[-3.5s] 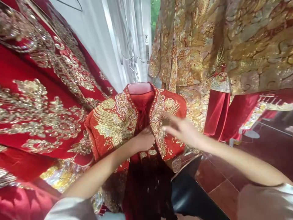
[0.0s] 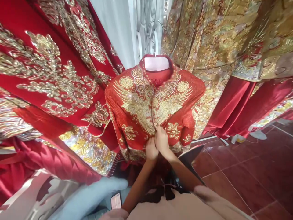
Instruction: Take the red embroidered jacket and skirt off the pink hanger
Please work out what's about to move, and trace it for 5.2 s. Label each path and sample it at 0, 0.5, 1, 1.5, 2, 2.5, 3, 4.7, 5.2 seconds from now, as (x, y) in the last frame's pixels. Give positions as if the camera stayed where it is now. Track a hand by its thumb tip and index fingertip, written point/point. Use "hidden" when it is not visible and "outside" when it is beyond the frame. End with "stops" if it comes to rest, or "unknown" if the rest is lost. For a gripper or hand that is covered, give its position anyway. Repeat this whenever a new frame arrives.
red embroidered jacket: (153, 110) (152, 106) (152, 103) (152, 105) (152, 104) (153, 103) stops
left hand: (156, 143)/(158, 143) (142, 156)/(142, 158) (149, 156)/(149, 156) (158, 153)/(158, 152) (157, 153)/(157, 151) (156, 152)/(155, 151) (156, 153)/(154, 152) (153, 151)/(153, 153) (154, 149)/(154, 153)
right hand: (161, 133)/(156, 130) (171, 147)/(176, 143) (168, 151)/(169, 148) (162, 155)/(162, 156) (161, 152)/(161, 149) (160, 152)/(160, 149) (158, 151)/(159, 152) (153, 153)/(155, 154) (152, 151)/(154, 152)

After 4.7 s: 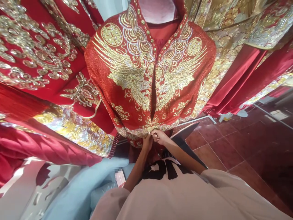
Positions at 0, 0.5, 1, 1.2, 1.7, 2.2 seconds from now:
red embroidered jacket: (151, 79) (151, 80) (150, 87) (152, 87) (153, 86) (150, 91)
left hand: (152, 131)/(152, 132) (152, 129)/(152, 132) (153, 129)/(152, 128) (155, 130)/(153, 128) (158, 134)/(156, 133) (155, 131)/(153, 129)
right hand: (152, 132)/(154, 133) (151, 130)/(153, 131) (156, 86)/(156, 83) (159, 54)/(158, 58) (212, 35)/(197, 53) (188, 54)/(188, 56)

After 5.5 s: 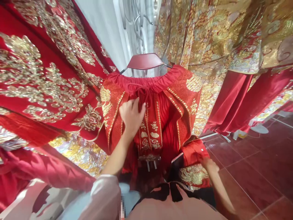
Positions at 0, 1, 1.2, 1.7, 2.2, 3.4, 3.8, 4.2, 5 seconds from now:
red embroidered skirt: (150, 122) (148, 120) (148, 122) (149, 129) (151, 127) (149, 129) (150, 128) (151, 128) (151, 134)
left hand: (141, 103)/(137, 100) (142, 151)/(144, 153) (156, 137)/(151, 139) (151, 111)/(147, 110) (149, 110)/(150, 109) (146, 111)/(151, 111) (135, 118)/(142, 113) (120, 95)/(119, 93) (103, 106)/(98, 108)

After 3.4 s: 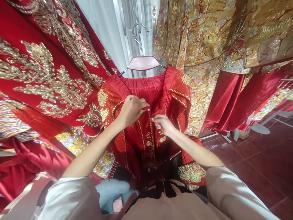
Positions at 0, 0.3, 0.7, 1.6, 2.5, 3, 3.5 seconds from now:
red embroidered skirt: (146, 125) (148, 125) (149, 125) (149, 130) (139, 145) (146, 133) (150, 132)
pink hanger: (143, 63) (143, 63) (143, 63) (143, 63) (129, 60) (141, 63) (142, 63)
left hand: (144, 108)/(149, 108) (133, 114)/(139, 110) (120, 94)/(120, 92) (105, 104)/(100, 106) (99, 111)/(99, 110) (86, 94)/(89, 95) unknown
right hand: (151, 122)/(154, 122) (167, 125)/(166, 127) (168, 88)/(167, 86) (186, 90)/(184, 87) (162, 87)/(159, 94) (183, 77)/(184, 81) (184, 78)/(184, 80)

